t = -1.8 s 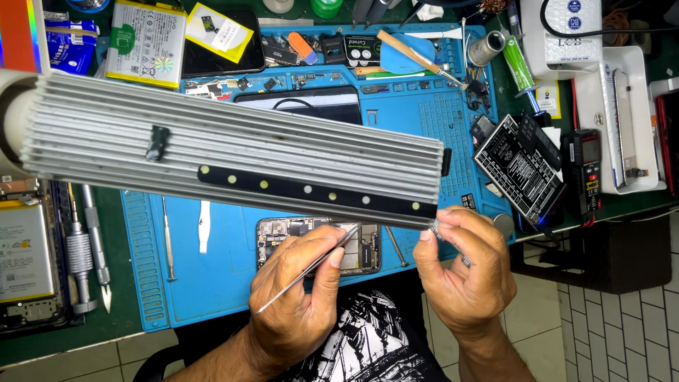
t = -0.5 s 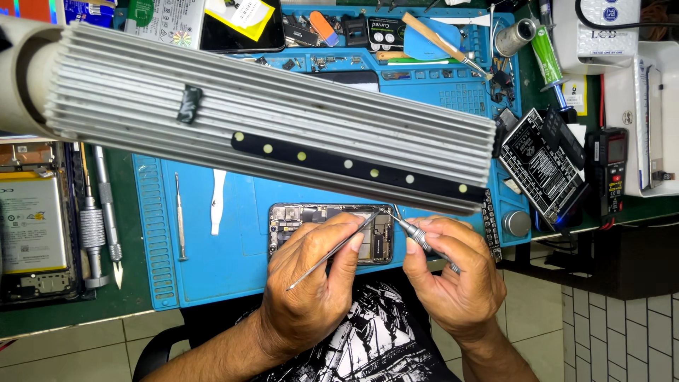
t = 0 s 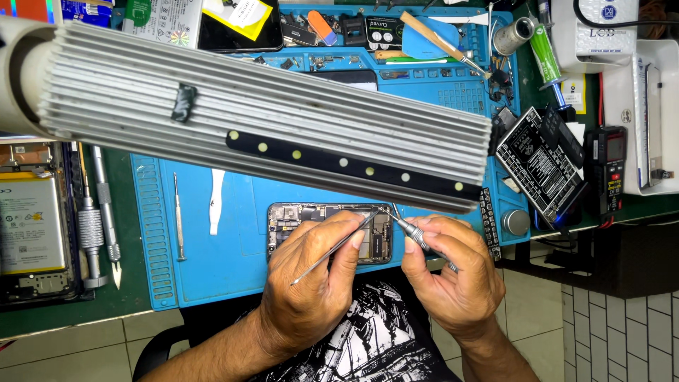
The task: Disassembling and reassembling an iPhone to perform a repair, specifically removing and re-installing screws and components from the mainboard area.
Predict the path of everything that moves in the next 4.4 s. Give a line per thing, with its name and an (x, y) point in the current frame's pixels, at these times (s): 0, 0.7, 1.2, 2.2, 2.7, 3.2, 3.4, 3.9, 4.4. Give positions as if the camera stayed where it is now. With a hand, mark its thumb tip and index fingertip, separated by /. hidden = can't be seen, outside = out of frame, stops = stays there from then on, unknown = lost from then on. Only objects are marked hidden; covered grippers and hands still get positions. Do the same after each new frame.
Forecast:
silver precision screwdriver with ribbed grip: (420, 238) (484, 221) hidden hidden hidden hidden hidden hidden hidden
grey precision screwdriver with smooth grip: hidden hidden hidden (357, 188) (443, 214) (446, 207) (441, 205) stops
right hand: (410, 240)/(429, 236) (471, 210)/(491, 211) (425, 170)/(431, 171) (369, 192)/(372, 197) (432, 219)/(433, 204) (434, 209)/(464, 179) (430, 209)/(459, 181) (425, 211)/(454, 183) (426, 213)/(452, 185)

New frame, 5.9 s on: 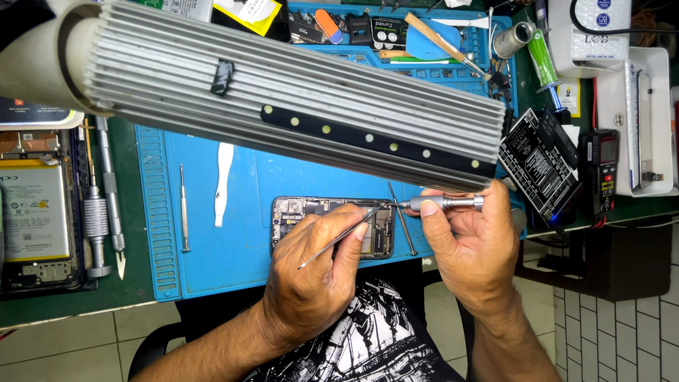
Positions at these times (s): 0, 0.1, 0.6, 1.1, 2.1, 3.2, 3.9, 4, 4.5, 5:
grey precision screwdriver with smooth grip: (439, 203) (438, 203) (435, 206) (422, 206) (408, 203) (407, 205) (406, 204) (406, 204) (399, 203) (426, 210)
right hand: (426, 207)/(451, 193) (426, 207)/(450, 190) (423, 211)/(447, 192) (414, 216)/(423, 181) (406, 219)/(386, 174) (393, 219)/(400, 199) (391, 216)/(394, 178) (394, 221)/(386, 169) (391, 223)/(376, 165) (382, 214)/(388, 169)

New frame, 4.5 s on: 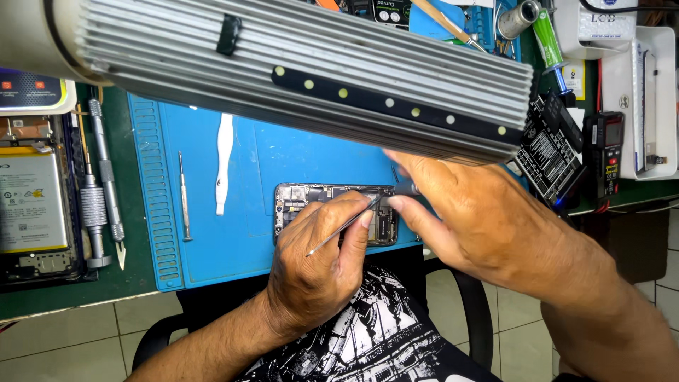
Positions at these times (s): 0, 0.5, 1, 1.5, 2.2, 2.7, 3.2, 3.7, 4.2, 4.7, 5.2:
grey precision screwdriver with smooth grip: (405, 187) (433, 193) (458, 199) (452, 211) (434, 213) (421, 212) (420, 213) (452, 211) (449, 220) (424, 224) (423, 226)
right hand: (398, 207)/(382, 148) (387, 199)/(394, 151) (435, 208)/(454, 160) (426, 213)/(449, 182) (419, 217)/(424, 195) (400, 224)/(403, 177) (406, 224)/(408, 168) (429, 219)/(445, 168) (425, 226)/(442, 185) (405, 224)/(406, 194) (399, 232)/(407, 197)

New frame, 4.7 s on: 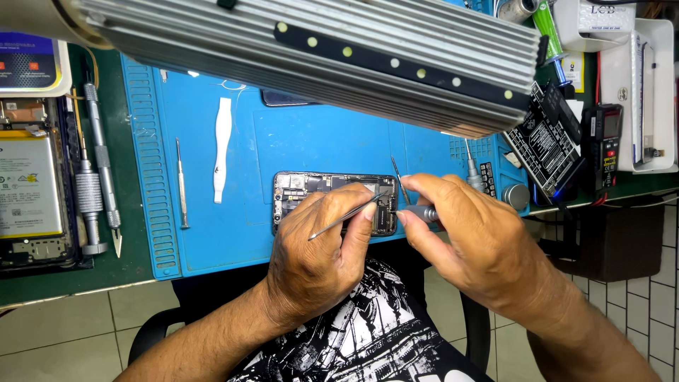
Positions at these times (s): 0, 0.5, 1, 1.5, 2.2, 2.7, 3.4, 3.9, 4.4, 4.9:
grey precision screwdriver with smooth grip: (423, 213) (422, 215) (422, 213) (452, 220) (444, 223) (434, 229) (423, 228) (414, 227) (421, 225) (425, 232)
left hand: (368, 211)/(368, 194) (366, 211)/(365, 197) (367, 209)/(367, 196) (367, 216)/(365, 211) (366, 216)/(366, 215) (367, 216)/(365, 215) stops
right hand: (404, 214)/(405, 182) (398, 221)/(406, 186) (400, 221)/(411, 178) (430, 225)/(447, 201) (420, 227)/(437, 213) (416, 231)/(430, 221) (392, 239)/(399, 205) (396, 238)/(401, 200) (411, 237)/(404, 191) (414, 237)/(419, 226)

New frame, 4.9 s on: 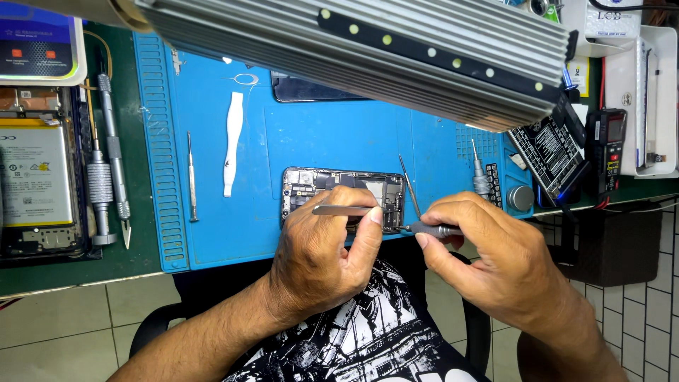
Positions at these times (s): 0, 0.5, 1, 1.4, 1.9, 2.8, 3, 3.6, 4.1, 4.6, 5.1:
metal tweezers: (346, 210) (336, 225) (353, 270) (325, 266) (264, 241) (263, 239) (246, 221) (173, 151) (171, 159) (161, 162) (166, 181)
grey precision screwdriver with smooth grip: (433, 229) (487, 211) (477, 211) (452, 212) (443, 207) (440, 201) (485, 188) (449, 187) stops
thin metal jeweller's screwdriver: (412, 190) (412, 190) (412, 190) (412, 190) (412, 190) (412, 190) (412, 190) (412, 190) (412, 190) (418, 189) (429, 191)
left hand: (375, 212)/(373, 206) (375, 221)/(369, 203) (377, 255)/(377, 239) (359, 249)/(351, 232) (300, 224)/(280, 205) (300, 226)/(294, 208) (289, 215)/(285, 196) (184, 194)/(168, 183) (182, 195)/(169, 190) (173, 198)/(155, 189) (331, 236)/(335, 170)
right hand: (422, 234)/(427, 223) (478, 209)/(495, 197) (477, 209)/(487, 198) (438, 207)/(451, 201) (430, 205)/(445, 195) (419, 207)/(427, 187) (479, 182)/(486, 169) (448, 187)/(461, 183) (438, 213)/(417, 206) (429, 205)/(436, 220) (441, 205)/(445, 210)

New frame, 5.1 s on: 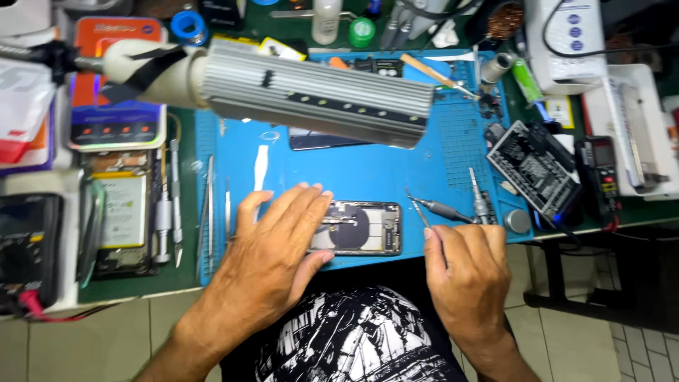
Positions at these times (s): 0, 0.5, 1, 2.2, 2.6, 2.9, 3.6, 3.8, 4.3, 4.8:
grey precision screwdriver with smooth grip: (442, 210) (441, 207) (454, 197) stops
left hand: (331, 252)/(330, 197) (340, 248)/(331, 202) (331, 251)/(325, 200) (329, 246)/(310, 193) (324, 250)/(309, 196) (322, 251)/(306, 194) (243, 201)/(233, 210) (250, 184)/(245, 205) (240, 207)/(223, 222) (321, 228)/(312, 218)
right hand: (429, 227)/(434, 231) (435, 211)/(437, 221) (388, 303)/(391, 288) (382, 298)/(385, 289) (379, 298)/(376, 291) (398, 268)/(395, 259) (424, 250)/(395, 244) (427, 251)/(398, 245) (425, 259)/(398, 244) (470, 194)/(475, 189)

